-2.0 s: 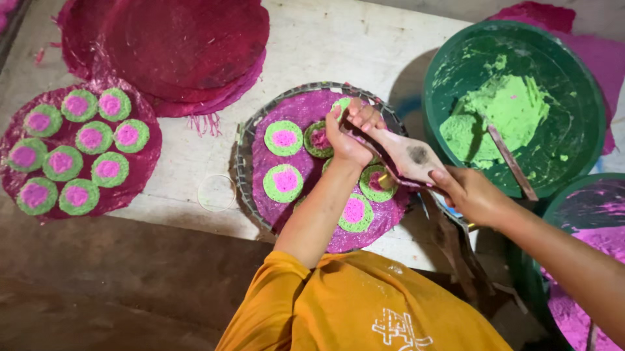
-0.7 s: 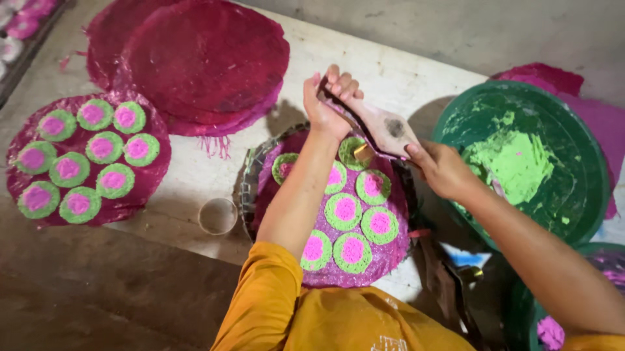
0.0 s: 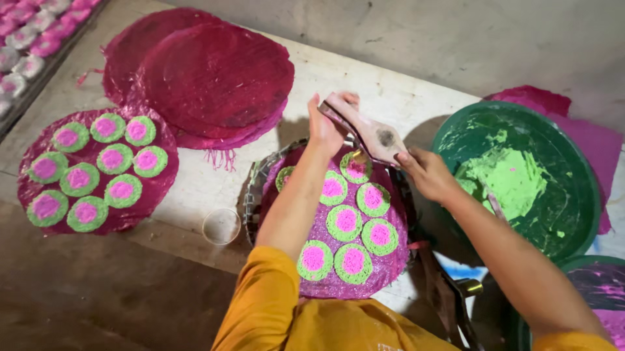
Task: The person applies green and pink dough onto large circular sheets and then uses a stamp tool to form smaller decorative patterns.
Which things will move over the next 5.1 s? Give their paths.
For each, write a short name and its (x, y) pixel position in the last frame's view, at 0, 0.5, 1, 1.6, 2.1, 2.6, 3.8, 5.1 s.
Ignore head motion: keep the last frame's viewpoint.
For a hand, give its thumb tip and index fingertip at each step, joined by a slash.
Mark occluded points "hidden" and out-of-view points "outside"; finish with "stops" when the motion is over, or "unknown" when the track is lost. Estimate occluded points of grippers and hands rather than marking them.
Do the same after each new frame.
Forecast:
wooden press with pink dough: (373, 137) (415, 131) (481, 202) (409, 347) (422, 307) (430, 304) stops
magenta sheet with nine dough rounds: (334, 219) (334, 219) (334, 219) (334, 219) (339, 224) (335, 221) (128, 135) (171, 138)
left hand: (315, 99)/(343, 104) (361, 194)/(370, 180) (361, 211)/(371, 186) (274, 218)/(272, 202) (274, 212)/(269, 203) (273, 208)/(267, 200) outside (80, 88)/(78, 85)
right hand: (399, 155)/(400, 164) (449, 160)/(439, 177) (515, 257)/(481, 253) outside (443, 346)/(463, 330) (406, 232)/(409, 222) (139, 67)/(145, 65) (215, 105)/(218, 103)

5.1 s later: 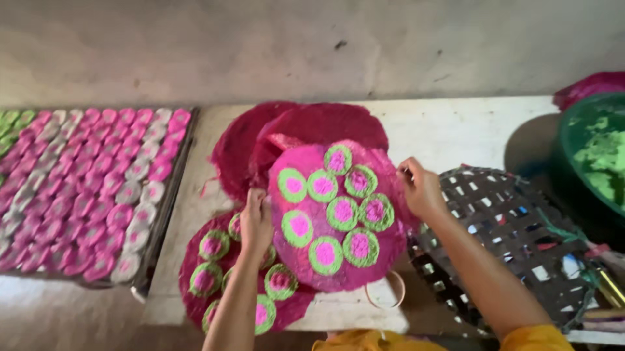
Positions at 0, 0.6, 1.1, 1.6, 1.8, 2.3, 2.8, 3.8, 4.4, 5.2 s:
magenta sheet with nine dough rounds: (339, 214) (394, 136) (394, 141) stops
plain pink round sheet: hidden hidden hidden hidden hidden (329, 194) (329, 194) (334, 211) (507, 262) (524, 255)
stack of dark red round sheets: (317, 132) (317, 132) (318, 150) (301, 143) (303, 141) (281, 138) (280, 137) (287, 147) stops
left hand: (265, 196)/(263, 194) (342, 110)/(338, 112) (293, 155)/(257, 154) (278, 153)/(257, 141) (284, 148)/(268, 139) (245, 154)/(211, 144) (247, 145)/(207, 138) (297, 187)/(298, 170) (326, 229)/(324, 217) (434, 271)/(415, 257)
right hand: (399, 172)/(402, 170) (457, 91)/(458, 89) (472, 119)/(472, 117) (524, 183)/(525, 182) (525, 186)/(528, 188) (511, 186)/(514, 192) (378, 200)/(372, 183) (388, 198)/(380, 181) (571, 253)/(555, 250) (595, 256)/(601, 271)

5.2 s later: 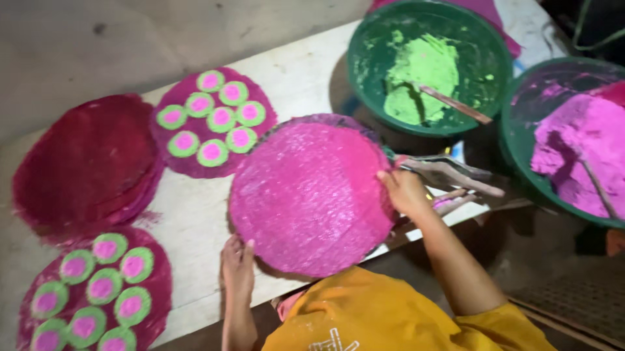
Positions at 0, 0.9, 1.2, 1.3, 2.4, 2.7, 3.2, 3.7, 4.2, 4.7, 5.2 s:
wooden press with green dough: (449, 173) (451, 160) (454, 146) (431, 152) (278, 251) (282, 228) (307, 173) (355, 122) (343, 100) (353, 111) (306, 120)
small white ring mold: hidden hidden (267, 227) (275, 233) (283, 235) stops
wooden spatula: (454, 104) (454, 104) (454, 104) (454, 104) hidden hidden hidden hidden hidden (505, 11) (435, 63)
left hand: (250, 242)/(237, 233) (217, 273)/(212, 272) (241, 239)/(238, 235) (252, 234)/(249, 226) (247, 287)/(255, 285) (276, 280)/(299, 246) (352, 168)/(350, 161) (395, 123)/(391, 103) (391, 83)/(368, 68) (395, 106)/(372, 79) (352, 103)/(319, 83)
right hand: (378, 175)/(390, 185) (479, 197)/(489, 179) (470, 203)/(470, 193) (447, 212)/(444, 205) (336, 196)/(322, 186) (381, 166)/(366, 151) (431, 85)/(428, 80) (427, 111)/(422, 110) (462, 109)/(451, 105) (459, 59)/(442, 61) (443, 84)/(414, 64)

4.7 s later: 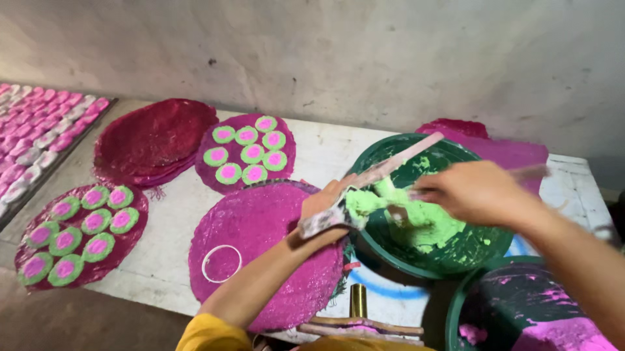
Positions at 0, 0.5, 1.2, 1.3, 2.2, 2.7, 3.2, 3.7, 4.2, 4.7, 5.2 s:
wooden press with green dough: (353, 200) (304, 185) (303, 177) (299, 186) (301, 218) (291, 221) (285, 221) (258, 186) (268, 184) (279, 204) (289, 224)
wooden spatula: (478, 181) (388, 189) (358, 225) (372, 213) (406, 212) (412, 212) (389, 222) (328, 234) (331, 225) (370, 188) (472, 224)
left hand: (360, 209)/(354, 179) (319, 186)/(304, 159) (313, 184)/(293, 156) (306, 184)/(284, 153) (310, 224)/(309, 205) (302, 223)/(297, 200) (296, 215)/(293, 180) (269, 186)/(249, 157) (271, 183)/(259, 166) (282, 225)/(290, 216) (295, 254)/(308, 237)
right hand: (428, 201)/(419, 196) (395, 211)/(377, 183) (364, 232)/(356, 212) (380, 222)/(374, 211) (356, 240)/(345, 227) (353, 235)/(345, 225) (337, 241)/(329, 233) (331, 245)/(324, 227) (336, 237)/(329, 222) (374, 205)/(369, 188) (377, 201)/(397, 157)

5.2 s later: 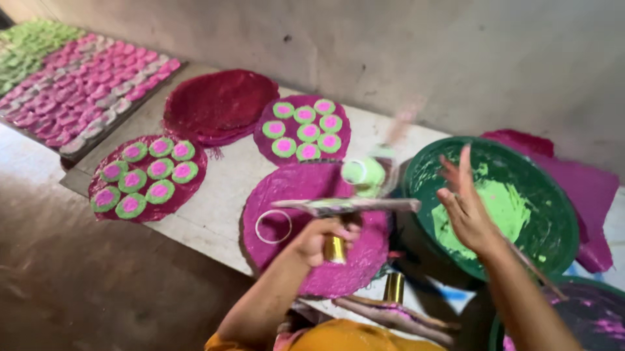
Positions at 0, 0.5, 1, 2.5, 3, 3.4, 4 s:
wooden press with green dough: (344, 203) (284, 225) (269, 194) (356, 232) (370, 235) (264, 210) (256, 198)
small white ring mold: (273, 226) hidden hidden (249, 213) stops
left hand: (346, 232)/(360, 218) (299, 253)/(303, 237) (249, 219)/(268, 195) (255, 217)/(260, 201) (269, 196)/(279, 186) (190, 159)/(222, 138) (202, 164)/(215, 160)
right hand: (441, 193)/(468, 152) (311, 234)/(295, 210) (276, 234)/(293, 190) (321, 281)/(342, 253) (343, 282)/(364, 259) (311, 228)/(301, 265) (278, 201)/(306, 242)

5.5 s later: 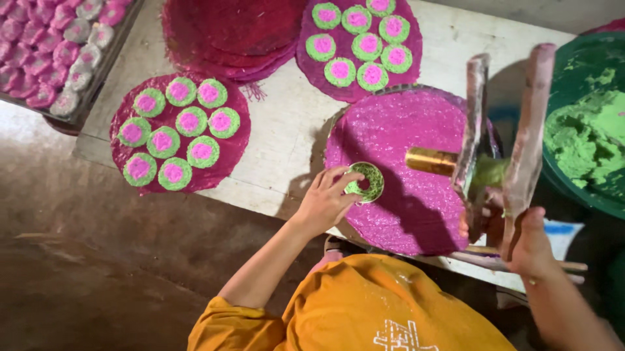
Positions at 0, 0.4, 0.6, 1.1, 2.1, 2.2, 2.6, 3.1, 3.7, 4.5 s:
wooden press with green dough: (493, 168) (524, 185) (528, 191) (535, 199) (505, 186) (469, 175) (386, 122) (368, 126) (369, 129) (532, 140)
small white ring mold: (363, 182) (366, 184) (366, 184) (370, 190) (374, 142) (362, 141) (362, 141) (362, 141) (362, 141) (376, 138)
left hand: (351, 207)/(357, 202) (351, 197)/(350, 195) (342, 188)/(353, 171) (370, 200)/(346, 127) (378, 149)/(363, 97) (390, 136)/(376, 95) (296, 65)/(322, 74) (286, 84)/(308, 94) (292, 74)/(313, 89) (385, 157)/(360, 111)
right hand: (544, 212)/(471, 195) (574, 238)/(486, 208) (571, 242)/(488, 213) (576, 252)/(493, 219) (544, 238)/(478, 214) (512, 216)/(456, 209) (426, 127)/(431, 162) (398, 128)/(415, 158) (400, 133)/(413, 162) (577, 179)/(504, 174)

